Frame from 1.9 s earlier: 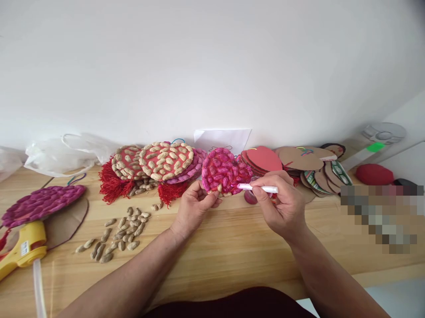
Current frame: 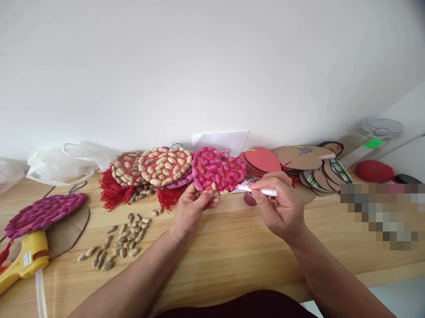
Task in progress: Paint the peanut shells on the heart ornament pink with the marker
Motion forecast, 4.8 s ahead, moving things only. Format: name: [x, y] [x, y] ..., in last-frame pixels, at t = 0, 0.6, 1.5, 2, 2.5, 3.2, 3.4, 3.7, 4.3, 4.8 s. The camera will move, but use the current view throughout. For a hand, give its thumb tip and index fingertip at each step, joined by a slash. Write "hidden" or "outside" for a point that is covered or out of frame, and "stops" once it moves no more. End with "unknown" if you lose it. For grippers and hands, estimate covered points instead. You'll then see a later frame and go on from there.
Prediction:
pink peanut-shell heart ornament: [218, 170] [220, 171] [223, 174] [217, 170] [216, 170] [217, 169] [217, 169] [220, 171] [226, 174] [228, 175]
white marker: [256, 190] [256, 189] [252, 191] [280, 181] [262, 184] [263, 185] [266, 182] [279, 180] [249, 198] [250, 199]
left hand: [215, 190]/[210, 185] [219, 192]/[211, 190] [219, 193]/[210, 195] [216, 191]/[209, 187] [217, 191]/[211, 187] [212, 189]/[209, 187] [213, 189]/[209, 188] [216, 190]/[211, 192] [221, 194]/[216, 196] [220, 193]/[217, 196]
right hand: [254, 191]/[252, 189] [253, 191]/[251, 189] [249, 193]/[246, 191] [279, 176]/[278, 179] [257, 182]/[260, 184] [257, 182]/[259, 186] [261, 180]/[263, 182] [274, 179]/[274, 178] [246, 200]/[243, 197] [246, 199]/[244, 198]

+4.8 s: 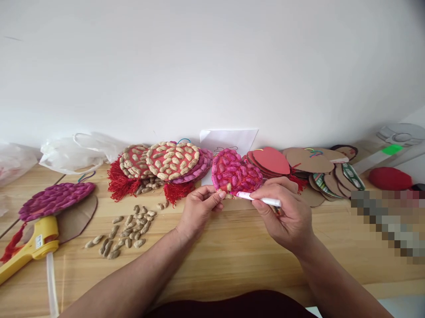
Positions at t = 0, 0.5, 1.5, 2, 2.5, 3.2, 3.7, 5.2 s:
pink peanut-shell heart ornament: [236, 173] [235, 174] [234, 172] [236, 173] [234, 172] [236, 169] [235, 176] [223, 171]
white marker: [259, 199] [258, 197] [260, 198] [262, 194] [258, 197] [268, 200] [259, 209] [234, 203]
left hand: [228, 191]/[223, 194] [227, 191]/[224, 195] [226, 191]/[222, 192] [227, 191]/[223, 192] [225, 190]/[222, 192] [226, 192]/[220, 192] [225, 197]/[218, 193] [210, 194]/[211, 189]
right hand: [255, 199]/[253, 198] [255, 198]/[253, 197] [256, 199]/[254, 198] [259, 197]/[257, 195] [254, 200]/[251, 198] [263, 200]/[263, 199] [256, 210]/[255, 211] [231, 204]/[228, 204]

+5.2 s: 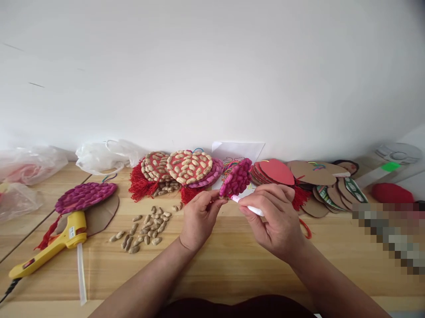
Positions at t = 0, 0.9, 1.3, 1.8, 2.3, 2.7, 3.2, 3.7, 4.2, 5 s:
white marker: [248, 206] [249, 203] [248, 203] [292, 184] [276, 194] [286, 189] [275, 193] [253, 204] stops
right hand: [245, 206]/[243, 206] [245, 202]/[244, 204] [244, 203]/[243, 203] [289, 181]/[290, 182] [275, 191]/[272, 194] [281, 187]/[283, 190] [272, 194]/[269, 190] [250, 205]/[246, 201] stops

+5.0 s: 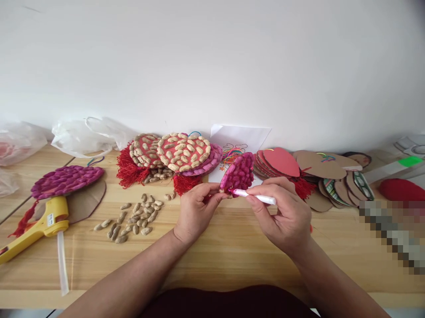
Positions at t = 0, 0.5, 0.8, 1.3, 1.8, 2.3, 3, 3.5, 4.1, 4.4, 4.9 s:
white marker: [255, 196] [261, 192] [261, 189] [254, 197] [248, 202] [256, 195] [259, 191] [259, 191] [252, 198] [254, 193] [255, 194]
left hand: [226, 194]/[224, 190] [226, 192]/[222, 187] [227, 191]/[222, 188] [226, 192]/[223, 188] [226, 192]/[223, 188] [227, 191]/[222, 188] [225, 189]/[220, 188] [226, 188]/[220, 187] [222, 185]/[218, 185] stops
right hand: [250, 197]/[250, 193] [257, 194]/[256, 189] [257, 191]/[256, 187] [249, 198]/[250, 194] [243, 202]/[242, 200] [252, 197]/[252, 192] [256, 192]/[254, 188] [255, 193]/[254, 189] [250, 198]/[249, 194] [252, 195]/[251, 191] [251, 195]/[250, 191]

